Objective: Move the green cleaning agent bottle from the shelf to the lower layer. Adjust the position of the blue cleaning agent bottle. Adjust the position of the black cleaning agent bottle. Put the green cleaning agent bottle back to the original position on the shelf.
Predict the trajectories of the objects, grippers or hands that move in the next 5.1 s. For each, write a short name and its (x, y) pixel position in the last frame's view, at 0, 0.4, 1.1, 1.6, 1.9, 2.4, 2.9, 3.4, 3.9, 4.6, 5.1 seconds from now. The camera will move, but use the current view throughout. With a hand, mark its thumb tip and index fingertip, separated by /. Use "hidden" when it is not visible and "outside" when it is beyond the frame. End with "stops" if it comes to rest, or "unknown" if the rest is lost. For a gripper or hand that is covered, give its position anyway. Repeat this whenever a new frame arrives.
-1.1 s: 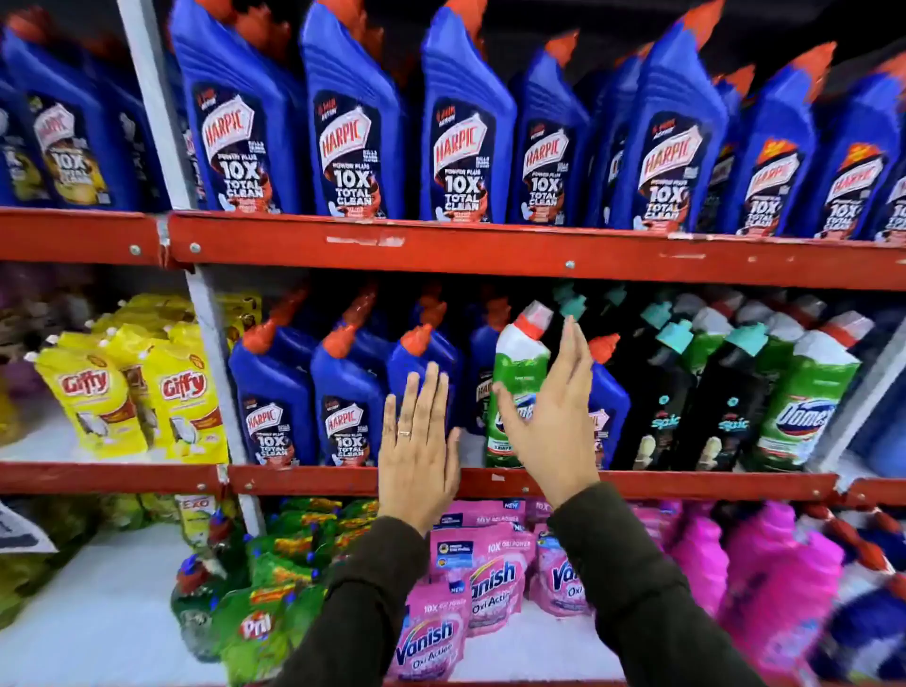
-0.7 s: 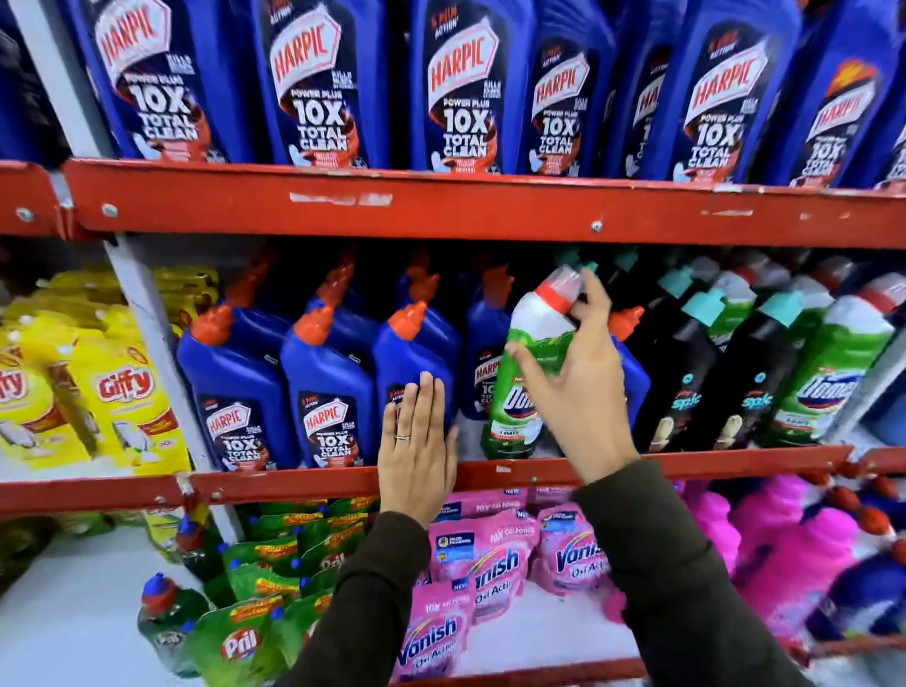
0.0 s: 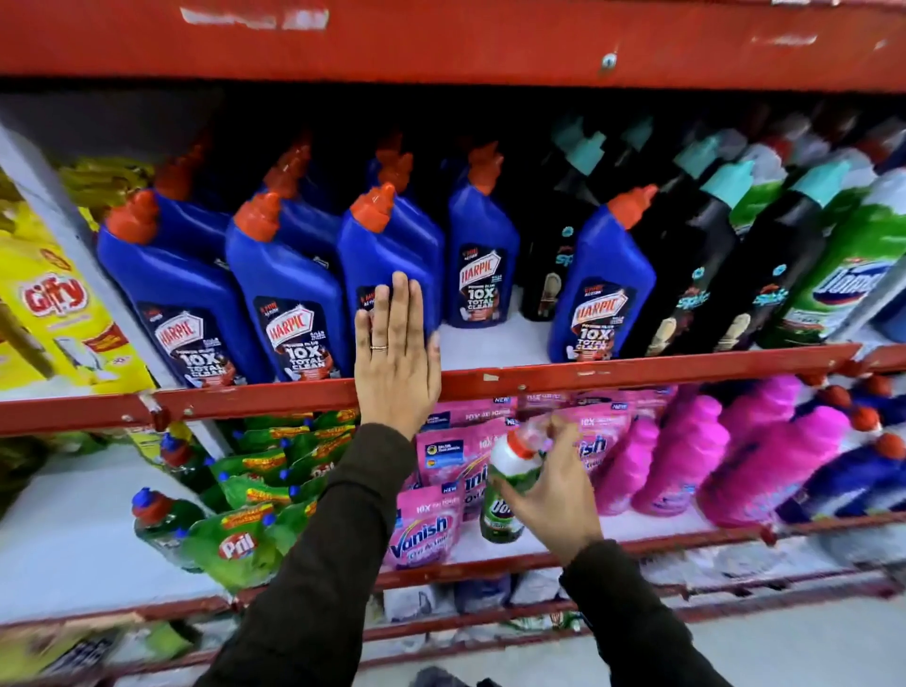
green and white Domex bottle: (511, 482) (514, 489) (515, 494) (515, 494) (515, 494) (515, 494) (515, 494) (515, 494) (515, 494) (526, 487) (791, 284)
blue Harpic bottle: (602, 286) (602, 286) (571, 282) (491, 288) (499, 290) stops
black Spic bottle with teal cap: (764, 266) (764, 266) (764, 266) (764, 266) (764, 266) (768, 270) (704, 276) (594, 277) stops
right hand: (488, 479)/(536, 422) (484, 497)/(539, 430) (544, 256)/(592, 252) (447, 268)/(509, 234) (692, 165)/(775, 135) (759, 202)/(794, 222) (698, 176)/(750, 213) (565, 216)/(629, 205) (507, 395)/(560, 362) (505, 490)/(546, 465) (740, 284)/(838, 263)

